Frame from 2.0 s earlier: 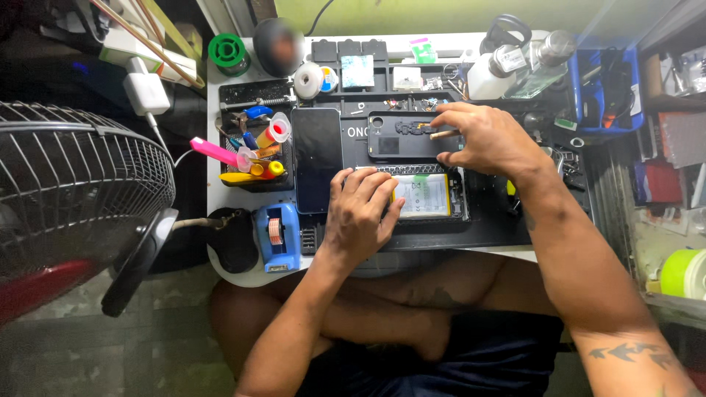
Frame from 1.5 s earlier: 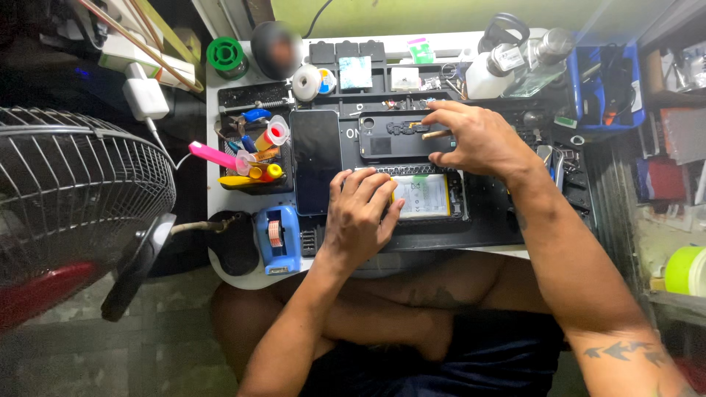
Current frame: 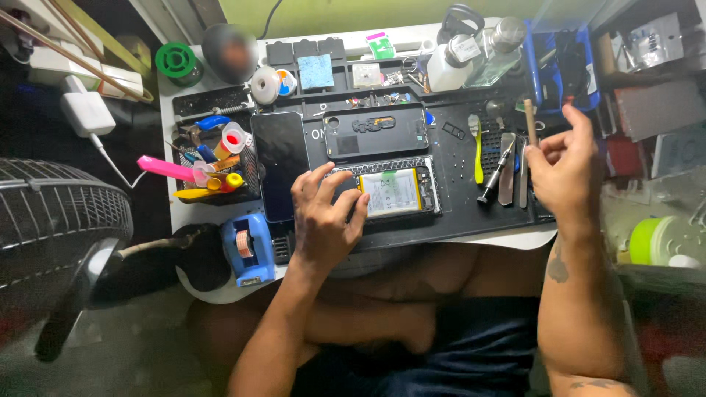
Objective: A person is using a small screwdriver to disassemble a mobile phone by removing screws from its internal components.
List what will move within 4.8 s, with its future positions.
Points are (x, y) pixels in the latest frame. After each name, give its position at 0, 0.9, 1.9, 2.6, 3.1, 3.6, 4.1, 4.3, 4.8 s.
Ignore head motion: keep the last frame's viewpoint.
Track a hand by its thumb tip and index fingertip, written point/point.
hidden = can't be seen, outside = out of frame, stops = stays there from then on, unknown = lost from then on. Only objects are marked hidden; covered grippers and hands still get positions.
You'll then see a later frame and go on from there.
wooden stick tool: (532, 135) (518, 152) (505, 147) stops
small black and silver screwdriver: (498, 170) (498, 170) (494, 178) (496, 182) (499, 183) (499, 182) (503, 170) (427, 184) (372, 192)
left hand: (366, 195)/(358, 197) (365, 193)/(359, 195) (368, 195)/(360, 197) (367, 195)/(359, 197) (368, 196)/(360, 196) (360, 191)/(355, 182) (352, 194)/(348, 177) (348, 193)/(344, 174) (343, 195)/(340, 172)
right hand: (530, 144)/(566, 106) (514, 166)/(512, 149) (503, 178)/(497, 170) (503, 166)/(498, 168) (510, 174)/(495, 172) (515, 168)/(500, 166) (501, 158)/(497, 156) (414, 180)/(413, 161) (389, 213)/(375, 168)

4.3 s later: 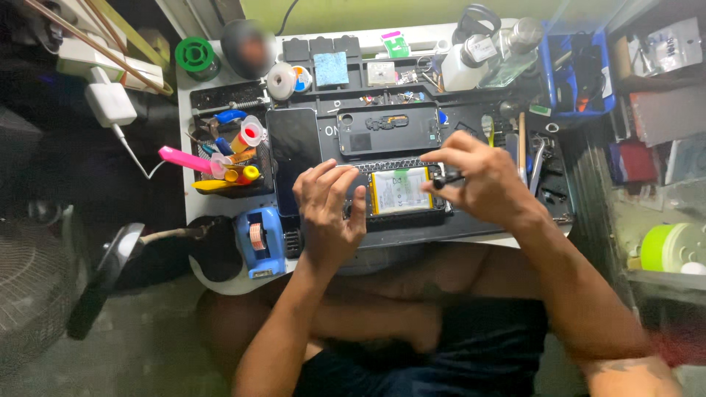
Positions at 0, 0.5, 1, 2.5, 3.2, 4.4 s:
small black and silver screwdriver: (450, 179) (395, 186) (393, 180) (488, 159) (501, 146) (460, 146)
left hand: (363, 190)/(359, 171) (357, 191)/(355, 169) (354, 206)/(351, 170) (375, 227)/(390, 168) (372, 221)/(393, 173) (380, 221)/(393, 176)
right hand: (427, 179)/(427, 160) (401, 212)/(389, 166) (398, 204)/(397, 174) (463, 164)/(460, 161) (484, 157)/(483, 138) (433, 156)/(480, 116)

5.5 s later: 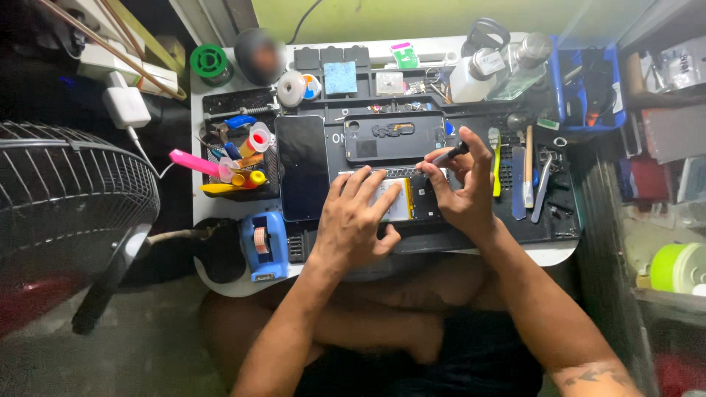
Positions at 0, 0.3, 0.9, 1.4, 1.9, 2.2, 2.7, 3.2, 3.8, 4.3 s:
small black and silver screwdriver: (447, 157) (438, 157) (422, 154) (425, 154) (422, 154) (426, 153) (428, 153) (443, 154) (464, 169) (458, 165)
right hand: (427, 167)/(465, 127) (423, 167)/(443, 134) (414, 149)/(415, 145) (414, 150)/(409, 138) (415, 157)/(398, 139) (423, 151)/(403, 132) (417, 162)/(406, 139) (433, 163)/(421, 140) (456, 171)/(457, 168) (442, 168)/(443, 168)

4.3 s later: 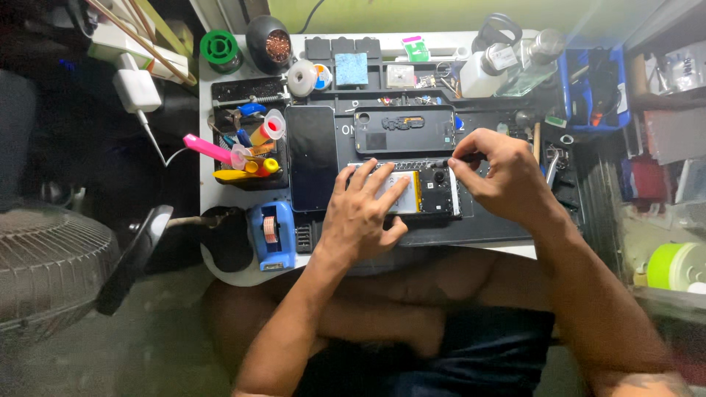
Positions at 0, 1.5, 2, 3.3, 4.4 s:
small black and silver screwdriver: (470, 159) (467, 158) (467, 159) (467, 158) (448, 154)
right hand: (453, 162)/(455, 162) (454, 160)/(455, 158) (453, 160)/(454, 161) (450, 159)/(450, 159) (445, 156)/(432, 134)

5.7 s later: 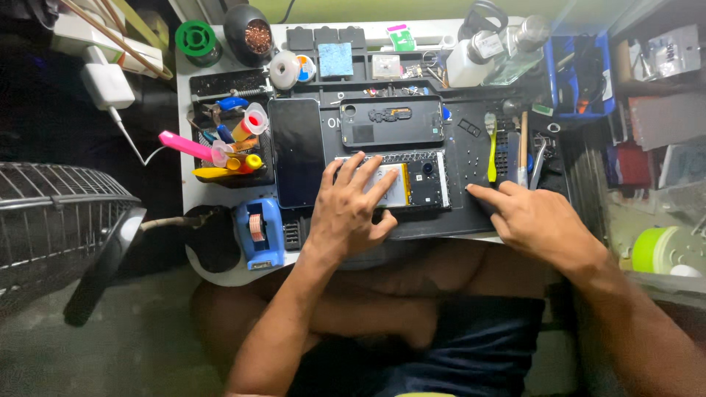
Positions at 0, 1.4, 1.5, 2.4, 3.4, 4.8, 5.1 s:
small black and silver screwdriver: hidden (471, 167) (475, 161) (465, 160) (465, 160) (445, 145) (443, 141)
right hand: (500, 215)/(472, 188) (463, 170)/(469, 167) (468, 159)/(471, 159) (460, 155)/(464, 158) (458, 160)/(463, 160) (438, 146)/(424, 138) (435, 135)/(432, 123)

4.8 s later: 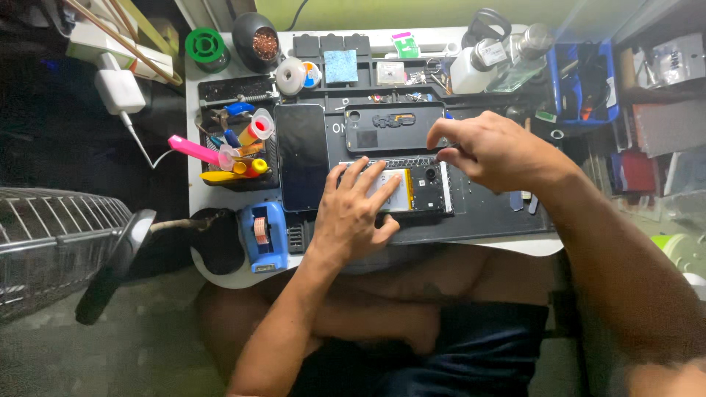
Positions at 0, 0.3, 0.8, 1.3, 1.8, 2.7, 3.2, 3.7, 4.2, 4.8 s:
small black and silver screwdriver: (450, 151) (448, 147) (449, 146) (447, 146) (443, 147) (449, 148) (452, 148) (488, 146) (501, 171) hidden
right hand: (443, 152)/(430, 144) (440, 142)/(438, 129) (446, 144)/(444, 123) (437, 149)/(431, 132) (444, 140)/(429, 119) (447, 151)/(428, 126) (450, 146)/(438, 124) (481, 150)/(479, 147) (506, 176)/(504, 172) (497, 176)/(470, 159)

